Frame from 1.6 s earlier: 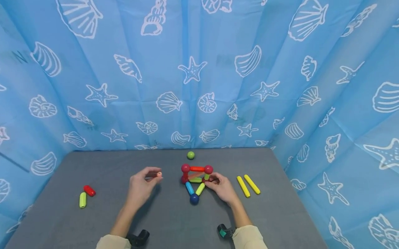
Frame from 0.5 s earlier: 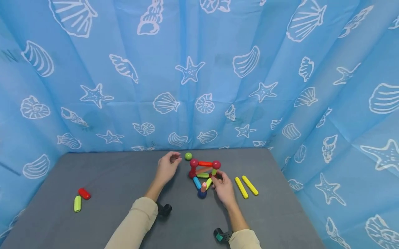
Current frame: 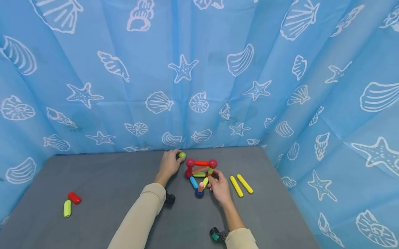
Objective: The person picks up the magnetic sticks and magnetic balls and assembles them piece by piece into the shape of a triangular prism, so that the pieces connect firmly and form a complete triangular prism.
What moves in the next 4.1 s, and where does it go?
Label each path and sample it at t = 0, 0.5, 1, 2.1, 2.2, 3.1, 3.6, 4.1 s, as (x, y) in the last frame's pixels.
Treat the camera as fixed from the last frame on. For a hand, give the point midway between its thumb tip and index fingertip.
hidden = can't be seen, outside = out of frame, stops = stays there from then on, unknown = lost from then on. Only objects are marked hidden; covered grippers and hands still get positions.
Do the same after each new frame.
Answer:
magnetic stick-and-ball structure: (200, 175) (200, 175) (200, 175) (186, 180) stops
green magnetic ball: (182, 156) (176, 164) (198, 182) (200, 176) stops
long yellow magnetic stick: (236, 186) (236, 186) (236, 186) (236, 186) (236, 186) (202, 159) (188, 180) (188, 184)
left hand: (186, 155) (182, 164) (203, 182) (182, 193) stops
right hand: (213, 173) (211, 173) (210, 173) (210, 187) (217, 186) (204, 160) (190, 180) (193, 178)

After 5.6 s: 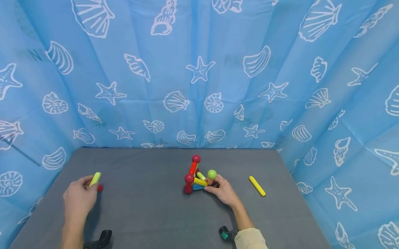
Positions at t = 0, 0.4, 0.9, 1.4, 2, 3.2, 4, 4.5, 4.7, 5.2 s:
short pink magnetic stick: (210, 181) (210, 181) (210, 181) (209, 185) (182, 190) (181, 184) stops
green magnetic ball: (212, 174) (212, 174) (212, 174) (211, 179) (181, 184) (181, 176) stops
long yellow magnetic stick: (257, 186) (257, 186) (257, 186) (257, 186) (257, 186) (209, 157) (190, 179) (191, 182) stops
short lime magnetic stick: (95, 180) (189, 166) (201, 176) (199, 179) (184, 173) (187, 167) stops
left hand: (101, 180) (190, 168) (205, 177) (191, 186) (188, 188) (187, 187) (186, 186) (186, 187) (186, 187) (175, 183)
right hand: (209, 186) (209, 186) (209, 186) (207, 190) (207, 184) (212, 161) (196, 181) (202, 175) (202, 178) (200, 186)

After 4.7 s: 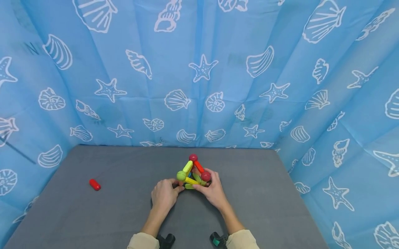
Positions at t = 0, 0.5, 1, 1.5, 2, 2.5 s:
short red magnetic stick: (95, 185) (95, 185) (95, 185) (101, 183) (165, 167) (196, 174)
left hand: (186, 186) (175, 183) (90, 180) (105, 182) (168, 167) (199, 175)
right hand: (202, 177) (200, 186) (199, 185) stops

